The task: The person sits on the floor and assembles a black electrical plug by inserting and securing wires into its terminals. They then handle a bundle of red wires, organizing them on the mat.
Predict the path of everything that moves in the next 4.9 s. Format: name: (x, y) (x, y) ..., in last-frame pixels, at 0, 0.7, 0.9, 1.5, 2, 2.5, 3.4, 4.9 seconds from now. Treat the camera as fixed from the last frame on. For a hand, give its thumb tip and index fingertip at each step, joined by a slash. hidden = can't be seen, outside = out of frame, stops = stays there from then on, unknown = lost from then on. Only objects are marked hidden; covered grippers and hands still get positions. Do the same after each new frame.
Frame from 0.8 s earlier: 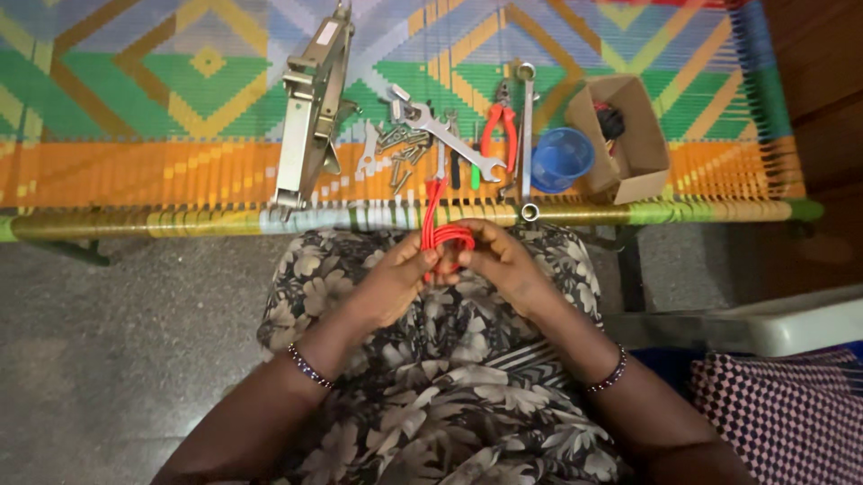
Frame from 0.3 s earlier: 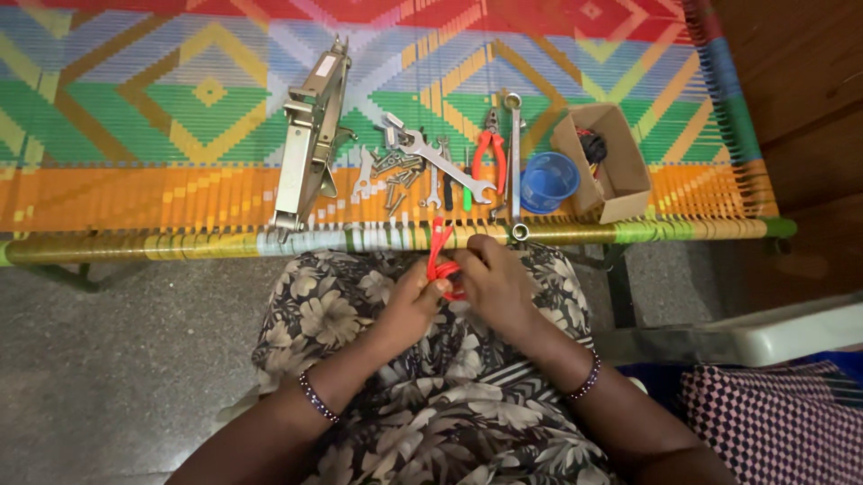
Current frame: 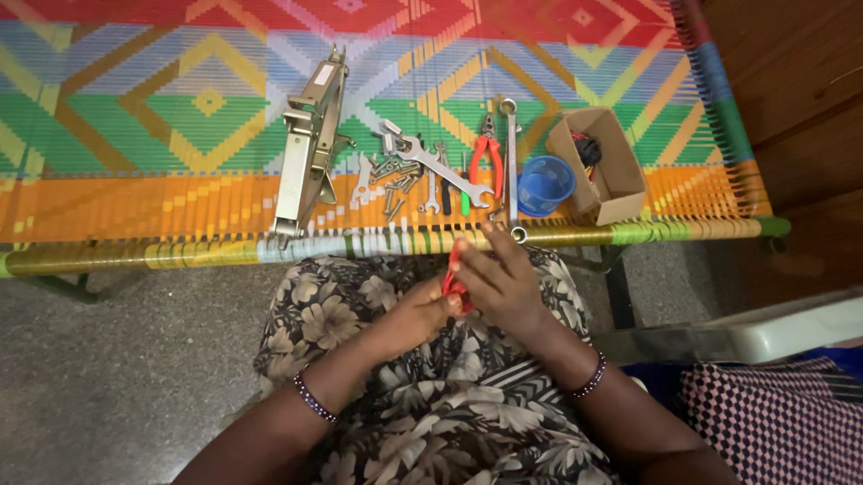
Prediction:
left hand: (459, 296)/(472, 288) (429, 278)/(434, 255) (438, 283)/(445, 260) (429, 281)/(436, 267) (425, 280)/(428, 266) (427, 281)/(432, 268) (429, 267)/(445, 267) (450, 291)/(461, 278)
right hand: (464, 277)/(458, 262) (449, 282)/(438, 280) (461, 292)/(443, 286) (456, 290)/(456, 290) (447, 291)/(433, 287) (455, 291)/(445, 288) (458, 266)/(461, 259) (458, 275)/(447, 258)

